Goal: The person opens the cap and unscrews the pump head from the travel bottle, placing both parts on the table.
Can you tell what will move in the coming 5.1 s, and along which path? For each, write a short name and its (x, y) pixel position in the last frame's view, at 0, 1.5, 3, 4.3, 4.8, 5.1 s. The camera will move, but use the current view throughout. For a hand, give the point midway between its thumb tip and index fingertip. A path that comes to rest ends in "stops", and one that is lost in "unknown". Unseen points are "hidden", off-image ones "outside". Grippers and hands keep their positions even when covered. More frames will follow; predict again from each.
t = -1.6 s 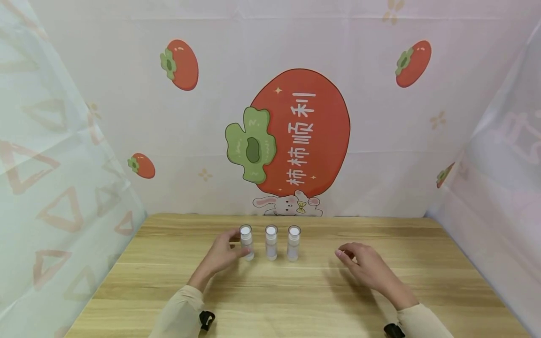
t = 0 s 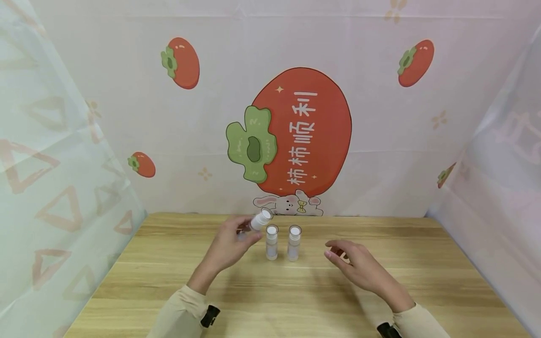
clear travel bottle: (247, 229) (289, 252) (294, 252) (282, 255) stops
clear plastic cap: (264, 218) (311, 253) (319, 252) (352, 241) (390, 237) (414, 240)
white pump head: (260, 220) (308, 252) (314, 251) (300, 254) stops
left hand: (256, 230) (293, 254) (296, 257) (284, 259) stops
right hand: (320, 251) (296, 256) (301, 255) (329, 241) (376, 239) (402, 243)

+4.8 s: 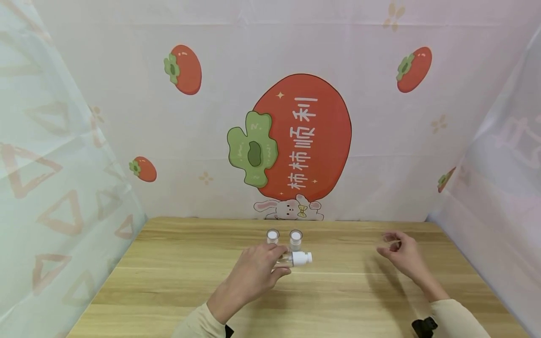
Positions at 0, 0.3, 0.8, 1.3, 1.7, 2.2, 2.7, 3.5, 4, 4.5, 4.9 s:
clear travel bottle: (283, 259) (282, 260) (282, 260) (282, 260) (282, 261) (284, 263) (284, 263) (288, 265) (292, 266) (296, 263) (298, 261)
clear plastic cap: (391, 241) (415, 245) (436, 253) (433, 252) (431, 251) stops
white pump head: (302, 258) (300, 259) (300, 259) (300, 259) (301, 260) (301, 262) (302, 262) (308, 264) (312, 266) (314, 262) (316, 260)
left hand: (285, 264) (283, 264) (282, 265) (282, 266) (283, 266) (284, 268) (285, 268) (290, 270) (294, 271) (295, 265) (296, 260)
right hand: (378, 244) (403, 247) (426, 254) (423, 252) (422, 250) (423, 241) (391, 235) (334, 252) (316, 259) (306, 265) (304, 262)

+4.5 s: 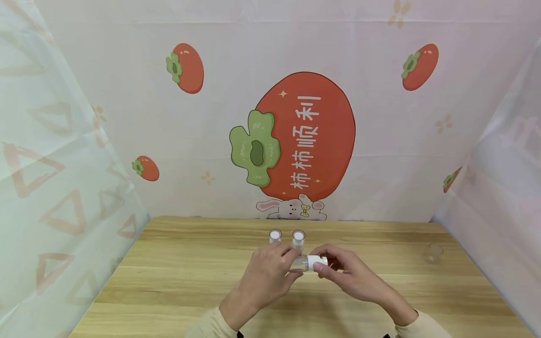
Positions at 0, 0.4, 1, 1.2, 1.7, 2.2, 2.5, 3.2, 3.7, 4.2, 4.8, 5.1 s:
white pump head: (317, 263) (319, 261) (322, 259) (323, 259) (322, 259) (323, 261) (321, 261) (324, 259) (326, 260) (327, 261) (331, 258) (339, 252)
right hand: (309, 266) (307, 263) (309, 263) (310, 263) (310, 265) (312, 265) (314, 259) (314, 267) (316, 264) (316, 263) (321, 264) (328, 257)

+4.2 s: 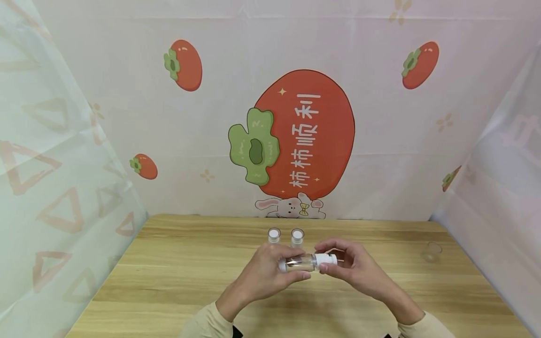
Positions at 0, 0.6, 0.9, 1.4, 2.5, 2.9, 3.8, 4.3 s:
clear travel bottle: (297, 264) (295, 264) (291, 263) (282, 261) (276, 259) (273, 259) (236, 232) (214, 232)
white pump head: (325, 260) (330, 257) (338, 251) (350, 249) (364, 241) stops
left hand: (305, 268) (303, 269) (298, 268) (288, 265) (282, 263) (279, 262) (241, 231) (217, 230)
right hand: (315, 262) (320, 263) (327, 256) (339, 251) (358, 242) (358, 240) (360, 238) (361, 236)

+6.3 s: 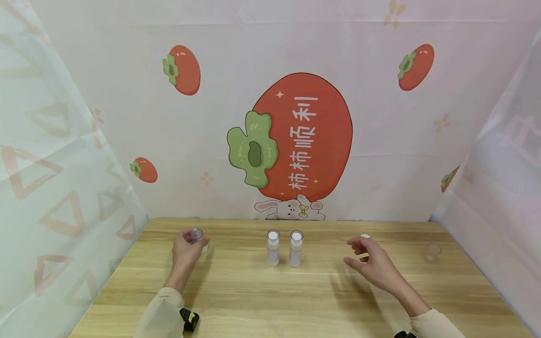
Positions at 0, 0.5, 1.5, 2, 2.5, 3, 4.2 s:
left hand: (194, 237) (195, 229) (238, 228) (256, 238) (269, 248) (274, 249) (278, 247)
right hand: (342, 252) (341, 254) (333, 259) (330, 260) (327, 262) (326, 264) (318, 267)

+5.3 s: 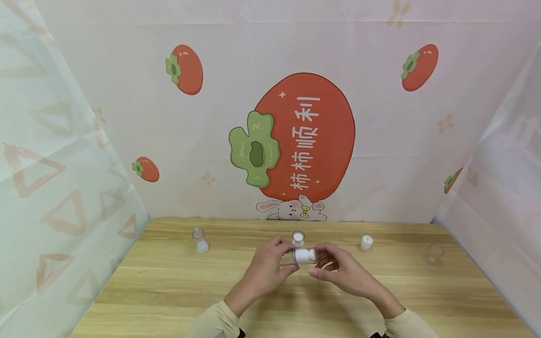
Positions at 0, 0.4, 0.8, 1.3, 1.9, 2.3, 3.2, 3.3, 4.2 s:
clear travel bottle with white pump: (294, 256) (296, 260) (297, 262) (298, 263) (298, 260) (298, 263) (290, 262) (289, 263) (281, 259)
clear plastic cap: (307, 255) (309, 259) (310, 261) (310, 262) (313, 259) (315, 262) (326, 261) (331, 261) (371, 247)
left hand: (295, 260) (296, 263) (296, 263) (295, 267) (296, 265) (297, 266) (287, 269) (285, 269) (279, 265)
right hand: (307, 264) (304, 266) (304, 265) (305, 266) (304, 263) (306, 265) (320, 263) (324, 263) (367, 250)

